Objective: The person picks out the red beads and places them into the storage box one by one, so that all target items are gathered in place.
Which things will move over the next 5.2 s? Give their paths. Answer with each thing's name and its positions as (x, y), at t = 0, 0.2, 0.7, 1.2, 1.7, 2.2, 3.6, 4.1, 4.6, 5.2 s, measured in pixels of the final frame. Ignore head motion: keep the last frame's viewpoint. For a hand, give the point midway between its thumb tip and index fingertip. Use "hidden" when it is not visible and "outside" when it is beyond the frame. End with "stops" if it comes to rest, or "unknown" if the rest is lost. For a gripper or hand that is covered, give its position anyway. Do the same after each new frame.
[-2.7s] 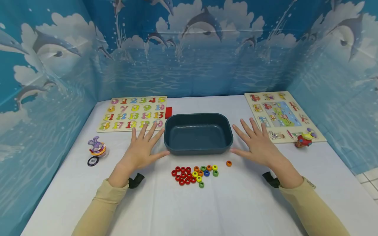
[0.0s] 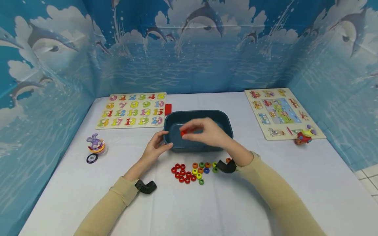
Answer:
red bead: (183, 133) (180, 112) (177, 124) (177, 129) (178, 133) stops
red bead: (182, 167) (182, 167) (182, 167) (182, 167) (182, 167) (182, 167) (182, 149) (182, 118) (183, 132) (184, 133)
right hand: (188, 134) (185, 113) (182, 125) (181, 128) (186, 117) (188, 168) (186, 151) (189, 117) (188, 131) (188, 129)

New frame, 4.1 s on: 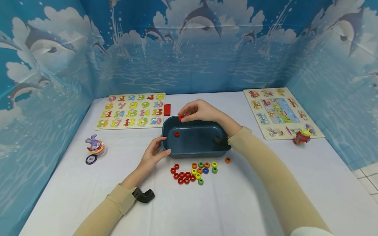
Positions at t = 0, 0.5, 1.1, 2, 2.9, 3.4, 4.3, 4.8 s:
red bead: (181, 119) (182, 132) stops
red bead: (193, 178) (193, 178) (193, 178) (193, 178) (191, 177) (184, 145) (188, 131) (188, 132)
right hand: (188, 118) (187, 132) (187, 130) (200, 176) (197, 179) (190, 146) (193, 130) (192, 133)

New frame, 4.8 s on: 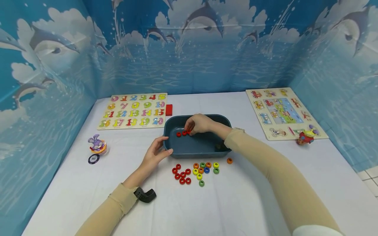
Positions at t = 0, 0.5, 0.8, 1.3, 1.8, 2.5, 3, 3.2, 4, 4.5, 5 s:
red bead: (188, 181) (188, 181) (188, 181) (188, 181) (188, 181) (186, 153) (190, 116) (192, 122) (195, 132) stops
right hand: (193, 133) (192, 127) (191, 143) (194, 182) (193, 183) (193, 154) (197, 115) (199, 122) (201, 133) (198, 124) (195, 169)

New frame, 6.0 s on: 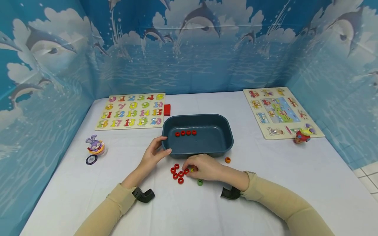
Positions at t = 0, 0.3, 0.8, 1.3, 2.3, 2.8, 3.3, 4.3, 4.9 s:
red bead: (186, 171) (183, 166) (189, 120) (194, 129) (198, 132) stops
red bead: (181, 180) (181, 180) (181, 180) (181, 180) (181, 180) (181, 180) (181, 180) (178, 144) (177, 135)
right hand: (190, 174) (188, 168) (195, 120) (200, 130) (198, 127) (186, 162) (184, 183) (182, 145) (182, 134)

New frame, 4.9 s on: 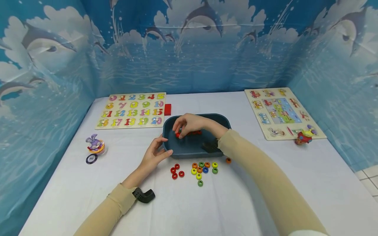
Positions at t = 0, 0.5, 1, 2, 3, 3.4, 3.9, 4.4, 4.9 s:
red bead: (181, 174) (181, 174) (181, 174) (181, 174) (179, 125) (184, 134) (185, 142) stops
right hand: (182, 134) (182, 139) (187, 130) (187, 176) (184, 126) (188, 133) (189, 141) (188, 123) (184, 172)

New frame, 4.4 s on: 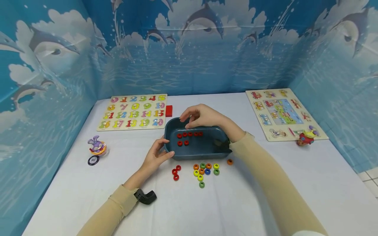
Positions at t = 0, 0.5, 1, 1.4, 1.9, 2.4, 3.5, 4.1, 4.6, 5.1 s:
red bead: (176, 178) (176, 178) (176, 178) (175, 178) (186, 143) (192, 129) (192, 142) stops
right hand: (189, 124) (185, 173) (184, 180) (180, 180) (192, 146) (197, 131) (194, 129) (182, 167) (181, 172) (182, 173)

